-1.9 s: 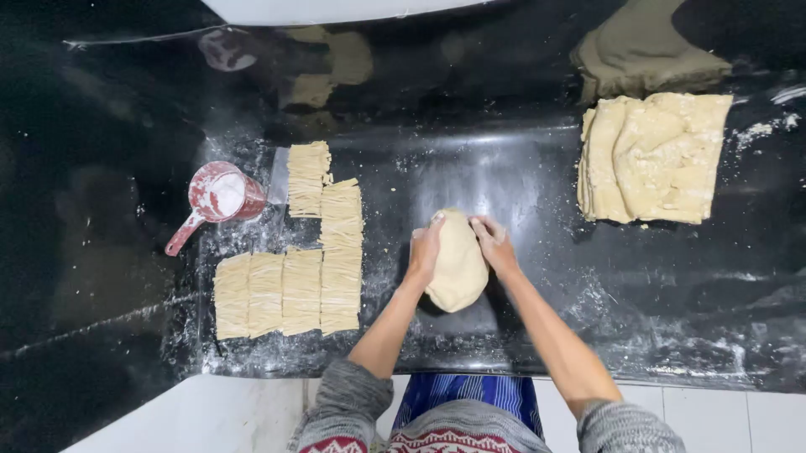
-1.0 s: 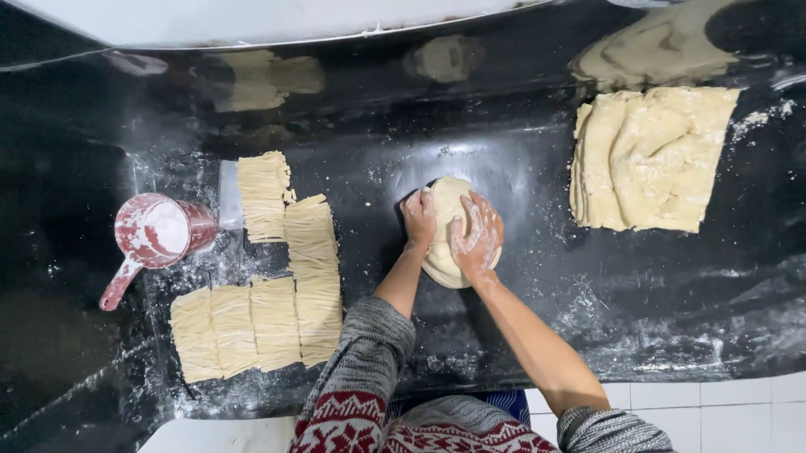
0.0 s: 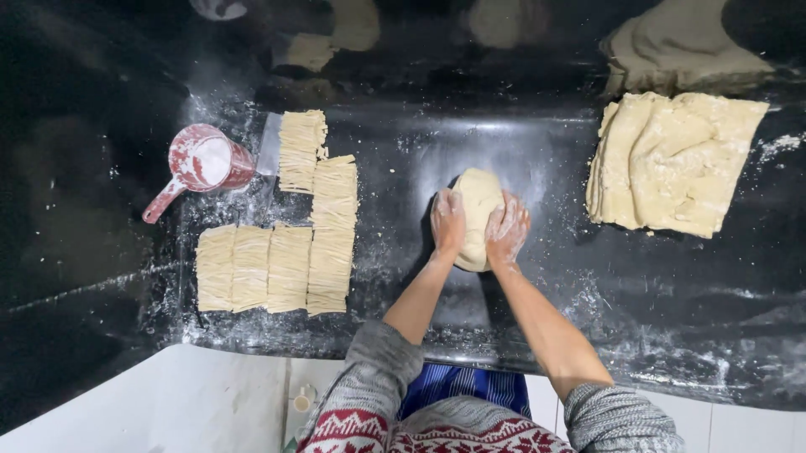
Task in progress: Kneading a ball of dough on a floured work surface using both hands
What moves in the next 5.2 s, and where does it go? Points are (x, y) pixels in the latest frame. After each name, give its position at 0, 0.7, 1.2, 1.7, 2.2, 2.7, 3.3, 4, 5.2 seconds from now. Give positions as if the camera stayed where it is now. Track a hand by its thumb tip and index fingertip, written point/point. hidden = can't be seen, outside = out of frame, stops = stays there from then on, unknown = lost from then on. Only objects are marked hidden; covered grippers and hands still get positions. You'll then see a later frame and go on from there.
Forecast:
ball of dough: (476, 219) (470, 233) (469, 208) (469, 200) (469, 213) (462, 271) (443, 266) (449, 243) (455, 246)
left hand: (454, 193)/(457, 200) (454, 210)/(444, 200) (443, 177)/(437, 173) (434, 167)/(438, 172) (435, 182)/(442, 181) (470, 258)/(469, 245) (434, 233)/(432, 232) (429, 189)/(431, 197) (457, 248)/(437, 225)
right hand: (504, 203)/(501, 190) (483, 226)/(496, 211) (461, 176)/(488, 157) (473, 153)/(489, 155) (480, 174)/(492, 176) (453, 280)/(469, 280) (429, 259)/(441, 251) (441, 204)/(451, 208) (484, 223)/(481, 234)

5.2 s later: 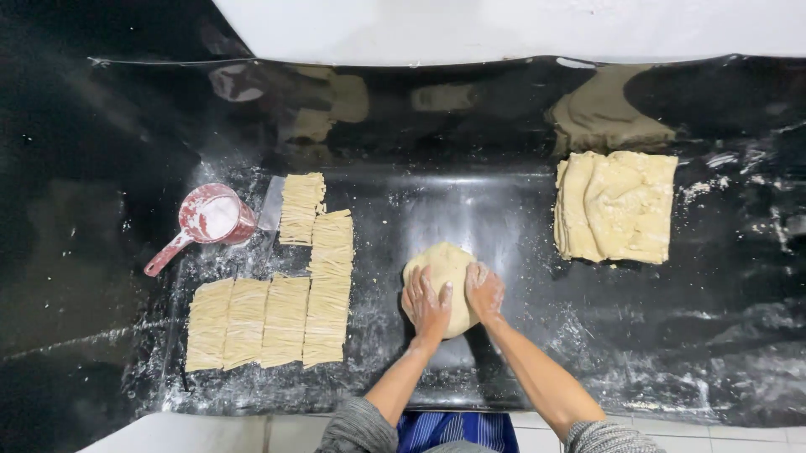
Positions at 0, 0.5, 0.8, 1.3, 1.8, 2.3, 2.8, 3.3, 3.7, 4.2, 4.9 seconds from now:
ball of dough: (446, 287) (442, 297) (440, 287) (440, 272) (442, 264) (449, 276) (457, 288) (430, 270) (427, 254) (433, 257) (442, 301)
left hand: (449, 287)/(428, 268) (427, 278)/(419, 263) (417, 260)/(416, 264) (409, 243)/(408, 251) (409, 239)/(409, 251) (428, 257)/(409, 256) (442, 255)/(433, 246) (416, 229)/(414, 225) (407, 215)/(405, 214) (417, 225)/(412, 229) (436, 304)/(419, 272)
right hand: (470, 263)/(468, 275) (432, 310)/(450, 297) (428, 279)/(448, 270) (430, 232)/(443, 236) (441, 213)/(449, 211) (460, 235)/(472, 238) (482, 294)/(488, 295) (426, 248)/(454, 236) (421, 210)/(429, 210) (437, 211)/(446, 212) (448, 315)/(457, 315)

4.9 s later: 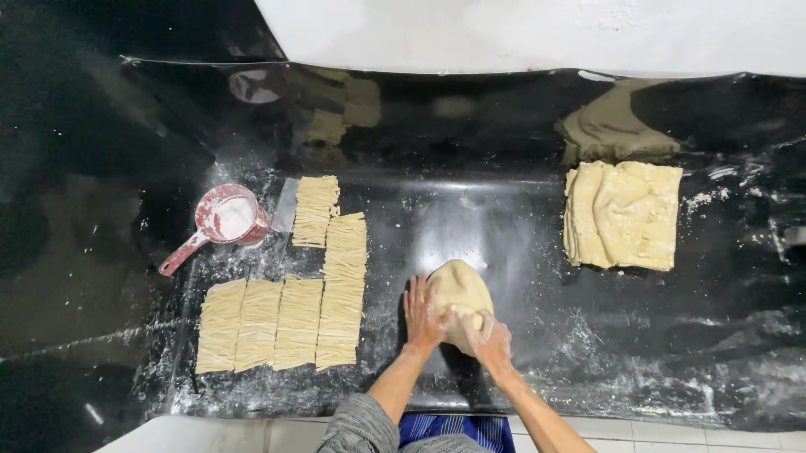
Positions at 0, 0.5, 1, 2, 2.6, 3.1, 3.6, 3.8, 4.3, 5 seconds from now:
ball of dough: (458, 302) (448, 283) (448, 270) (455, 281) (471, 323) (463, 301) (461, 298) (460, 303) (466, 303) (461, 272)
left hand: (454, 304)/(437, 273) (429, 260)/(422, 269) (423, 238)/(418, 240) (437, 260)/(433, 255) (474, 362)/(454, 291) (461, 300)/(445, 264) (448, 289)/(446, 260) (447, 293)/(446, 264) (455, 345)/(449, 279) (453, 282)/(444, 251)
right hand: (465, 316)/(472, 316) (442, 274)/(458, 268) (451, 235)/(460, 233) (478, 251)/(471, 245) (469, 365)/(481, 290) (470, 303)/(479, 260) (473, 291)/(487, 261) (472, 298)/(482, 262) (460, 371)/(469, 304) (464, 293)/(466, 252)

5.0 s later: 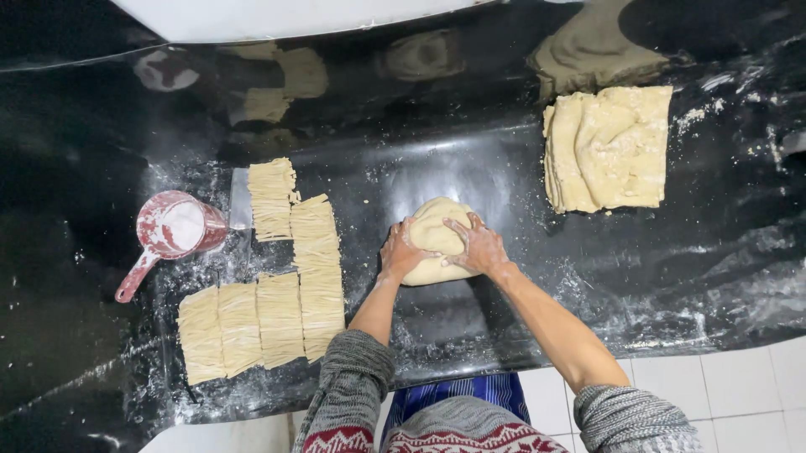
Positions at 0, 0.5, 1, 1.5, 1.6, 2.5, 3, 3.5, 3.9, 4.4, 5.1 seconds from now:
ball of dough: (440, 242) (442, 277) (440, 267) (441, 272) (435, 267) (435, 247) (438, 237) (438, 249) (438, 278) (432, 304) (433, 278)
left hand: (432, 254)/(419, 221) (449, 295)/(421, 262) (476, 276)/(441, 244) (446, 259)/(422, 240) (428, 261)/(418, 244) (429, 222)/(417, 202) (425, 196)/(418, 186) (424, 226)/(413, 211) (436, 222)/(421, 234) (416, 282)/(410, 273) (412, 255)/(411, 244)
right hand: (445, 264)/(442, 220) (456, 283)/(449, 248) (449, 288)/(449, 263) (463, 246)/(461, 228) (436, 254)/(442, 239) (443, 211)/(444, 203) (443, 188)/(445, 189) (446, 218)/(451, 213) (438, 292)/(446, 278) (435, 287)/(440, 271) (440, 250)/(439, 239)

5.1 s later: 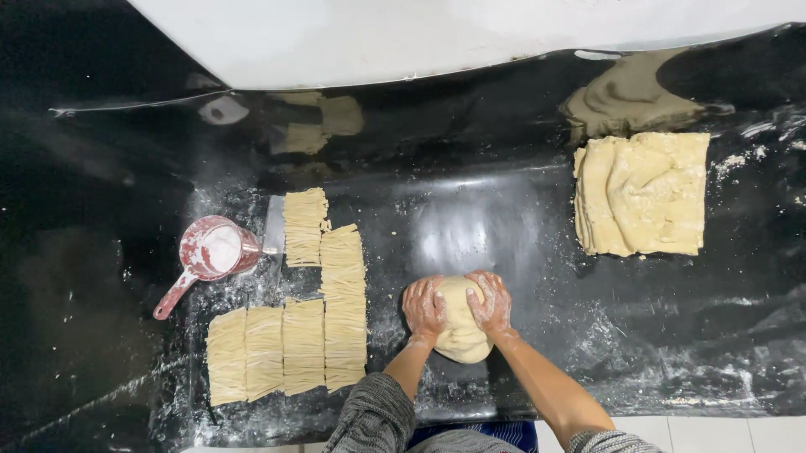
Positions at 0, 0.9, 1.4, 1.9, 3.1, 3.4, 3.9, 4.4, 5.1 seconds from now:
ball of dough: (460, 317) (454, 285) (458, 310) (462, 344) (461, 318) (459, 315) (461, 322) (460, 320) (439, 298)
left hand: (440, 293)/(439, 281) (428, 239)/(422, 242) (440, 269)/(435, 273) (463, 318)/(452, 304) (449, 280)/(451, 273) (446, 269)/(445, 266) (479, 311)/(465, 285) (457, 282)/(452, 271) (436, 251)/(432, 241)
right hand: (468, 288)/(467, 277) (469, 238)/(472, 247) (480, 274)/(476, 272) (472, 315)/(473, 305) (491, 278)/(483, 275) (489, 275)/(484, 275) (504, 305)/(511, 307) (509, 326)/(506, 332) (423, 269)/(435, 247)

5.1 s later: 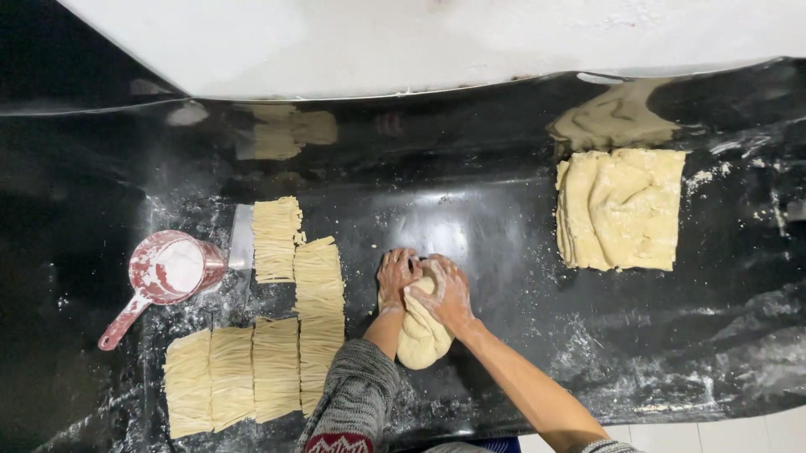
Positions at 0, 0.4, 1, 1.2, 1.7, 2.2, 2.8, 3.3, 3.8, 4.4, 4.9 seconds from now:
ball of dough: (422, 317) (422, 305) (427, 315) (433, 324) (460, 303) (452, 292) (446, 277) (448, 269) (448, 263) (448, 263) (457, 323)
left hand: (418, 264)/(413, 253) (396, 250)/(397, 240) (412, 305)/(400, 286) (462, 360)/(424, 342) (470, 302)/(443, 277) (447, 258)/(432, 255) (424, 233)/(419, 241) (417, 228)/(414, 232) (412, 225)/(411, 228) (413, 222)/(411, 227) (431, 302)/(425, 313)
right hand: (407, 289)/(419, 265) (403, 256)/(413, 250) (438, 270)/(439, 272) (472, 291)/(467, 296) (507, 289)/(504, 283) (440, 297)/(475, 259) (443, 248)/(465, 239) (448, 231)/(464, 232) (451, 221)/(462, 222) (455, 224)/(466, 221) (474, 322)/(503, 280)

